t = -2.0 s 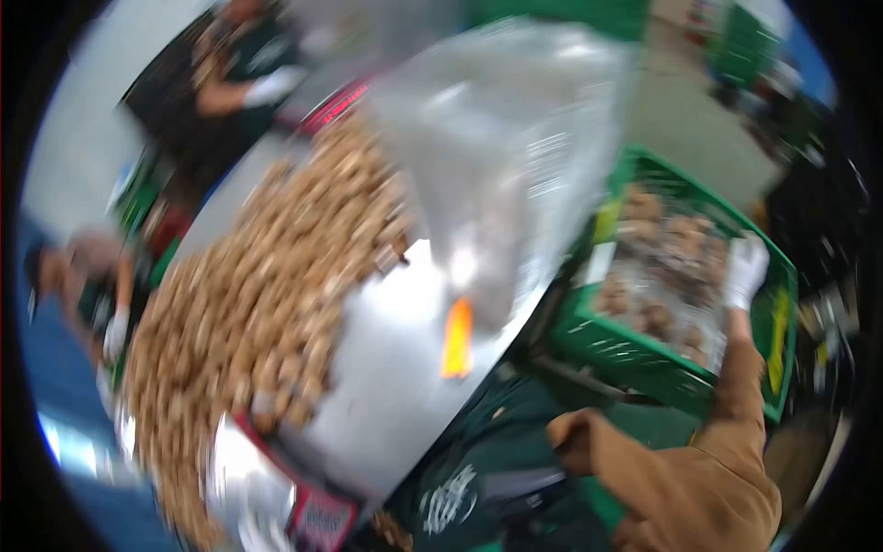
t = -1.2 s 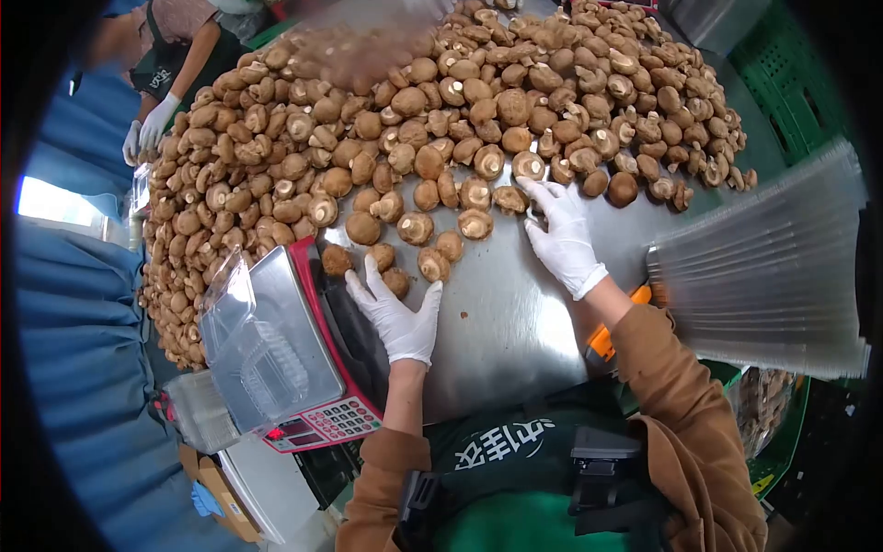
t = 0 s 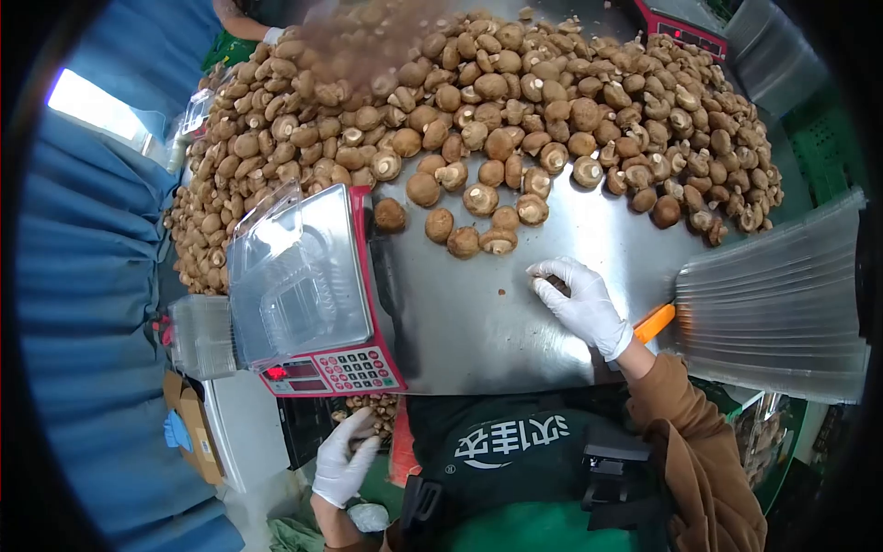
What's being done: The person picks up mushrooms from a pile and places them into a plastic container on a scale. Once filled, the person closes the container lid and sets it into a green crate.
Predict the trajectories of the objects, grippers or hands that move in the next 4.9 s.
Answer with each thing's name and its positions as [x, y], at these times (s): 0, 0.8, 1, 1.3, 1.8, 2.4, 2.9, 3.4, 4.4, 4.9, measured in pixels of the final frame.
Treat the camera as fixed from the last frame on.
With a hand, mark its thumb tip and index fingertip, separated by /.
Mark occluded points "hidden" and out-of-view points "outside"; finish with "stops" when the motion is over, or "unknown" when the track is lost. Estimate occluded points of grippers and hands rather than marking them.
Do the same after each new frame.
handful of brown mushrooms: hidden hidden hidden hidden hidden hidden hidden [500, 258] [520, 286] [521, 270]
brown shiitake mushroom: [552, 286] [587, 165] hidden hidden hidden hidden hidden hidden hidden hidden
left hand: [376, 442]/[357, 411] [508, 237]/[495, 199] [531, 159]/[490, 106] [544, 181]/[515, 117] [497, 130]/[481, 99] [473, 79]/[452, 62] [473, 160]/[468, 138] [503, 297]/[474, 244] [520, 338]/[478, 253] [523, 324]/[507, 257]
right hand: [539, 286]/[534, 274] [576, 191]/[576, 170] [559, 120]/[567, 87] [541, 139]/[552, 111] [513, 106]/[516, 83] [499, 67]/[502, 52] [482, 148]/[480, 126] [528, 239]/[528, 204] [547, 298]/[580, 244] [517, 297]/[526, 248]

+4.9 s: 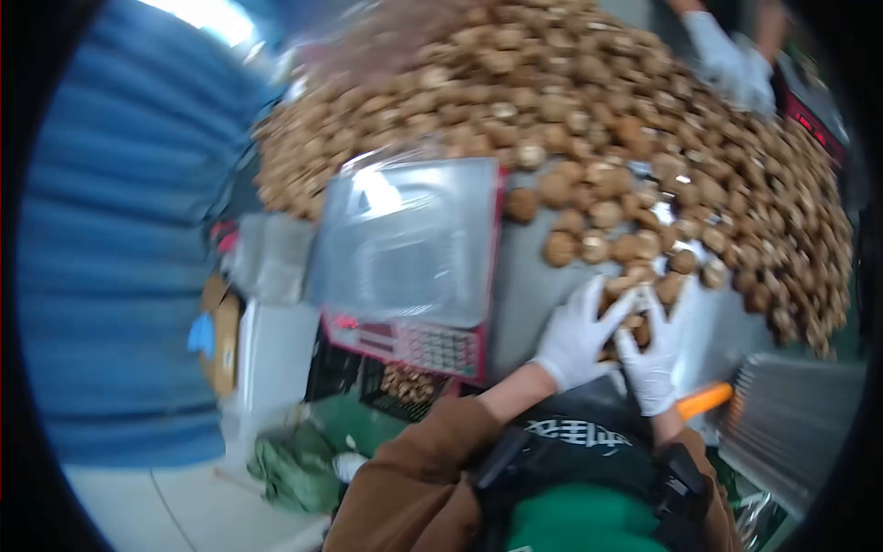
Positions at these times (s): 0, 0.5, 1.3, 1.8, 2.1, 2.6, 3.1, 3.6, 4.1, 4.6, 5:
handful of brown mushrooms: [635, 310] [625, 320] [644, 329] [642, 325] [631, 332] [613, 346] [611, 346] [612, 344] [608, 348] [622, 344] [624, 335]
left hand: [615, 360]/[630, 295] [612, 368]/[631, 321] [631, 370]/[644, 317] [628, 373]/[642, 316] [624, 385]/[631, 317] [498, 415]/[492, 388] [500, 410]/[489, 378] [497, 399]/[485, 366] [552, 414]/[541, 366] [618, 383]/[627, 320] [617, 378]/[629, 317]
right hand: [621, 333]/[647, 292] [609, 355]/[638, 314] [622, 354]/[649, 315] [624, 352]/[651, 314] [619, 352]/[647, 313] [626, 343]/[650, 310] [627, 342]/[650, 308] [629, 340]/[651, 308] [620, 347]/[648, 310] [619, 364]/[642, 330] [614, 356]/[640, 320]

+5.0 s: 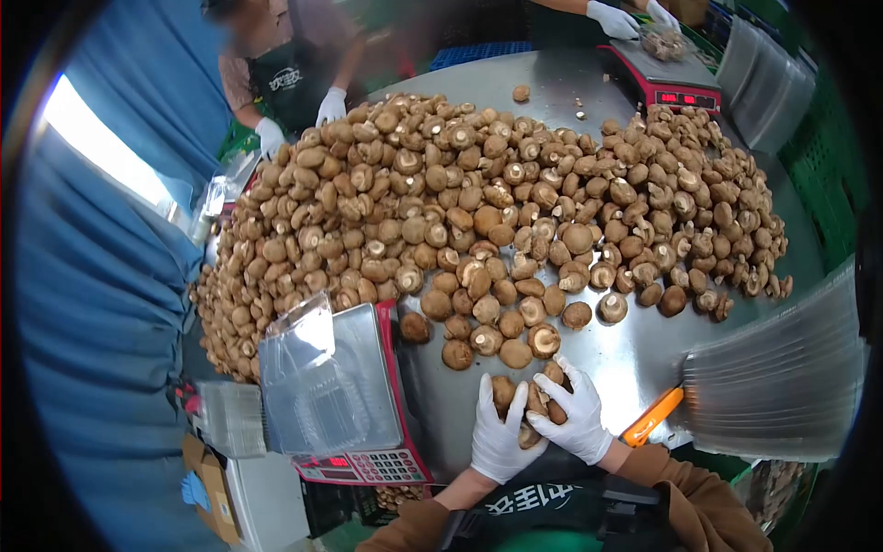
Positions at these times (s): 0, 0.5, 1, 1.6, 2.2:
handful of brown mushrooms: [530, 400] [526, 413] [526, 409] [327, 406] [307, 412]
left hand: [544, 435]/[525, 386] [542, 442]/[521, 394] [547, 439]/[521, 386] [369, 447]/[273, 407] [319, 455]/[263, 404]
right hand: [528, 421]/[539, 382] [525, 428]/[534, 389] [529, 419]/[540, 383] [306, 440]/[290, 383] [303, 439]/[270, 407]

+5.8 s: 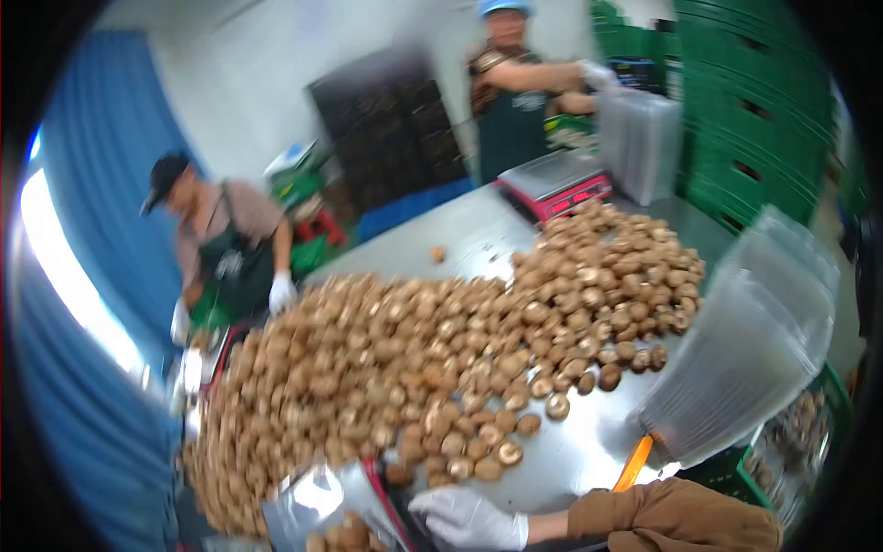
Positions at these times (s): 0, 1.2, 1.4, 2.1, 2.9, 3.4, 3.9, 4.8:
clear plastic clamshell container: [331, 524] [354, 527] [331, 532] [323, 547] outside hidden hidden hidden
handful of brown mushrooms: [345, 535] [345, 535] [345, 535] [345, 535] [363, 551] hidden hidden hidden

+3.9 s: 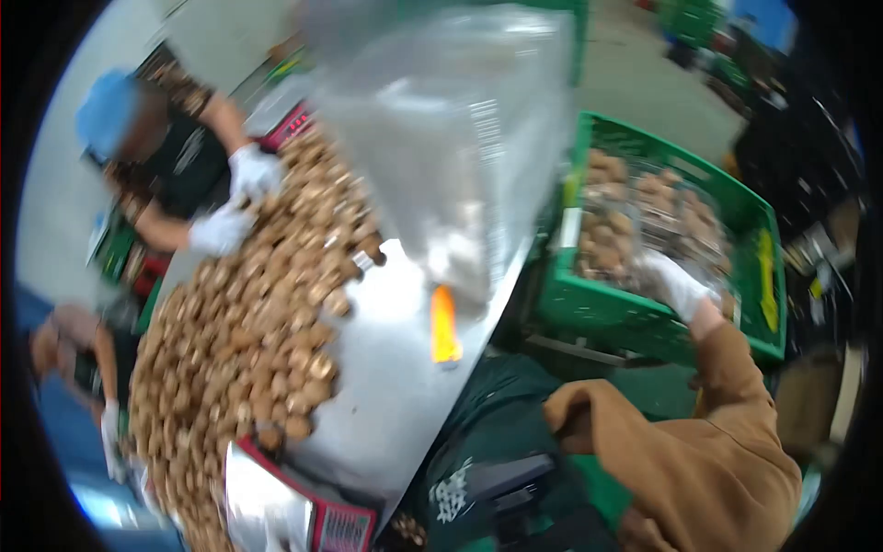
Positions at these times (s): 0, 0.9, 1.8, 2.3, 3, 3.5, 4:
handful of brown mushrooms: hidden [292, 378] [280, 378] [297, 376] [318, 390] [288, 401] [244, 539]

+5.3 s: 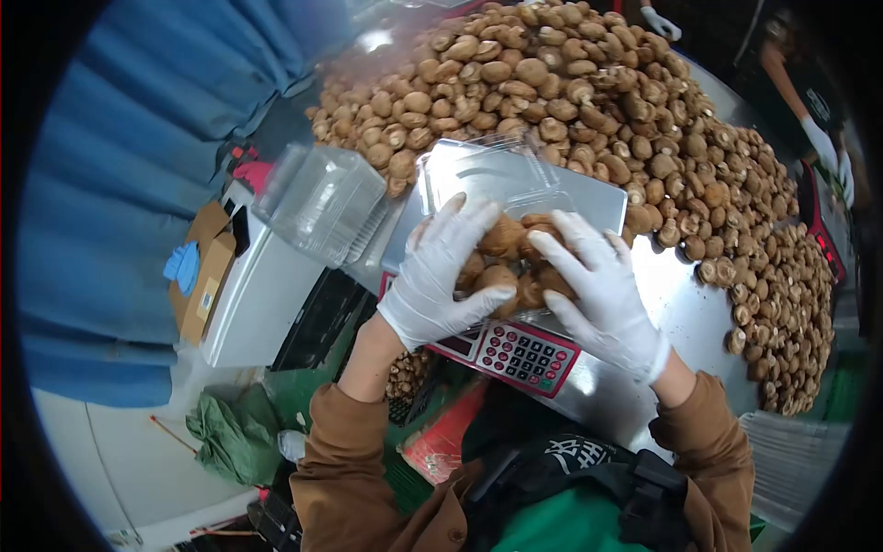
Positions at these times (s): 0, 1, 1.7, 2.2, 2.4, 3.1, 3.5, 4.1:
clear plastic clamshell container: [494, 235] [497, 215] [494, 237] [496, 223] [518, 253] [539, 247] [544, 244] [547, 238]
handful of brown mushrooms: [510, 262] [522, 250] [532, 249] [532, 249] [532, 249] [532, 249] [553, 239] [561, 241]
left hand: [498, 283]/[487, 207] [488, 246]/[494, 201] [256, 206]/[246, 195] [405, 177]/[411, 165] [455, 275]/[431, 224] [443, 290]/[421, 251] [498, 316]/[503, 253] [495, 277]/[517, 258]
right hand: [555, 294]/[546, 231] [533, 265]/[527, 214] [722, 250]/[711, 235] [674, 265]/[661, 250] [628, 265]/[614, 247] [635, 269]/[624, 267] [583, 300]/[599, 208] [568, 291]/[604, 208]

